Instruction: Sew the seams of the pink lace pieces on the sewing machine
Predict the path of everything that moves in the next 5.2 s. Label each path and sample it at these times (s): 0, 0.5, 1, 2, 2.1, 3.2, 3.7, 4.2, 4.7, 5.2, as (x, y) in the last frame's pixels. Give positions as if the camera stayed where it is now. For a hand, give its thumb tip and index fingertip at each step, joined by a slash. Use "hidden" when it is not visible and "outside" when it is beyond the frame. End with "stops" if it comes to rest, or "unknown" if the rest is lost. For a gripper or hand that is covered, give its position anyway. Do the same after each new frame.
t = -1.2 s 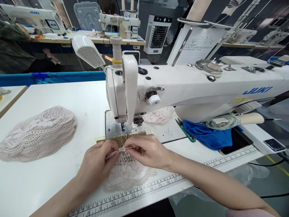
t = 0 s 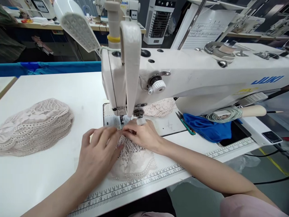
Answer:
pink lace piece: (131, 157) (131, 150) (131, 147) (129, 145) (129, 145) (126, 128) (123, 132) (125, 130) stops
left hand: (120, 141)/(121, 131) (122, 141)/(127, 131) (123, 137)/(127, 128) (122, 136)/(126, 126) (122, 136)/(126, 125) (123, 130)/(116, 137) (121, 146)/(125, 143) (119, 147)/(126, 139) (119, 139)/(125, 130) (118, 134)/(124, 127)
right hand: (124, 130)/(123, 132) (128, 131)/(126, 127) (129, 129)/(130, 128) (128, 128)/(129, 125) (129, 128)/(130, 126) (133, 125)/(131, 126) (135, 140)/(135, 144) (134, 137)/(133, 143) (133, 130)/(131, 135) (131, 128)/(127, 129)

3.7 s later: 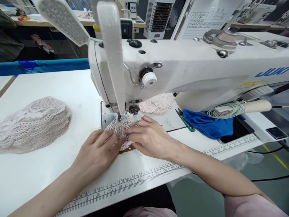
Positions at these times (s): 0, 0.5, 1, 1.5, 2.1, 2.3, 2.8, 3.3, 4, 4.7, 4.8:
pink lace piece: (120, 129) (122, 127) (121, 123) (121, 125) (120, 125) (121, 125) (121, 123) (119, 120) (118, 120) (115, 116) (114, 115)
left hand: (117, 144)/(122, 140) (116, 144)/(123, 136) (116, 136)/(122, 128) (115, 131)/(121, 124) (117, 135)/(123, 131) (116, 140)/(124, 132) (116, 134)/(124, 128) (119, 135)/(123, 125) (115, 134)/(121, 125) (115, 131)/(120, 123) (115, 130)/(120, 124)
right hand: (132, 137)/(132, 141) (131, 135)/(130, 140) (130, 127)/(128, 132) (128, 125)/(125, 127) (129, 130)/(124, 132) (130, 131)/(125, 134) (129, 126)/(126, 130) (125, 127)/(124, 126) (126, 129)/(123, 125) (125, 125)/(124, 124) (125, 125)/(124, 124)

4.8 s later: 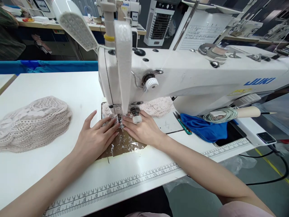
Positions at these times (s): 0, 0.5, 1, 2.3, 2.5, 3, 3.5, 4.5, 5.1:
pink lace piece: (115, 116) (114, 115) (112, 117) (122, 141) (122, 142) (123, 141) (120, 130) (121, 121) (121, 137)
left hand: (115, 131)/(120, 124) (115, 131)/(121, 124) (113, 130)/(111, 124) (119, 138)/(122, 125) (118, 138)/(122, 125) (119, 139)/(121, 124) (114, 138)/(118, 137) (122, 121)/(121, 119) (113, 138)/(123, 130)
right hand: (125, 126)/(124, 125) (126, 126)/(124, 123) (131, 124)/(124, 126) (126, 129)/(126, 125) (125, 129)/(126, 125) (126, 129)/(126, 125) (123, 151)/(124, 130) (125, 116)/(130, 120) (131, 135)/(127, 138)

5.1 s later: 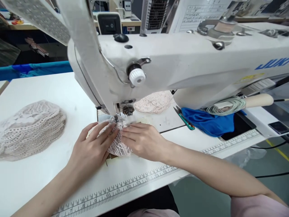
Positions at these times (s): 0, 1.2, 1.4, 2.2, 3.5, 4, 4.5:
pink lace piece: (117, 139) (117, 136) (118, 136) (114, 127) (111, 121) (107, 117) (102, 112)
left hand: (109, 141)/(119, 131) (110, 135)/(118, 126) (111, 137)/(119, 127) (108, 137)/(117, 128) (110, 140)/(116, 132) (109, 134)/(116, 126) (109, 130)/(115, 120)
right hand: (128, 136)/(124, 139) (128, 133)/(123, 135) (127, 133)/(122, 134) (124, 133)/(120, 132) (127, 133)/(120, 132) (127, 129)/(119, 126) (128, 127)/(120, 125)

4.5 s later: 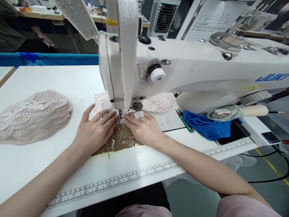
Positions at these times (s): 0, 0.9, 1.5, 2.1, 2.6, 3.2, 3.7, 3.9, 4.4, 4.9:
pink lace piece: (108, 106) (110, 137) (120, 162) (122, 163) (122, 164) (122, 165) (130, 171) (135, 185) (138, 154) (136, 147)
left hand: (113, 124)/(120, 116) (123, 159)/(124, 156) (110, 134)/(109, 135) (110, 135)/(112, 138) (111, 135)/(113, 139) (113, 136)/(112, 140) (119, 146)/(121, 150) (128, 165)/(123, 173) (118, 138)/(125, 133) (120, 132)/(125, 124)
right hand: (131, 123)/(124, 120) (120, 144)/(115, 143) (125, 133)/(119, 128) (126, 134)/(121, 133) (125, 135)/(123, 136) (124, 135)/(119, 135) (127, 148)/(133, 152) (129, 165)/(132, 164) (123, 122)/(124, 124) (126, 126)/(125, 122)

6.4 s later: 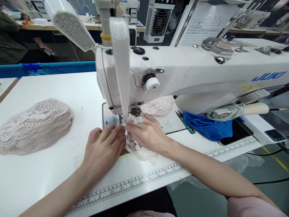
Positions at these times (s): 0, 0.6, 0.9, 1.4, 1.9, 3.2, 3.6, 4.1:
pink lace piece: (135, 143) (127, 125) (127, 126) (127, 125) (127, 124) (126, 127) stops
left hand: (122, 138)/(125, 129) (120, 124)/(122, 128) (119, 131)/(124, 131) (124, 146)/(124, 133) (123, 142)/(123, 130) (122, 137)/(122, 127) stops
right hand: (130, 129)/(127, 128) (136, 123)/(131, 125) (131, 130)/(128, 132) (132, 133)/(128, 136) (132, 130)/(127, 132) (125, 134)/(124, 126) (125, 131)/(125, 126) (126, 129)/(126, 125)

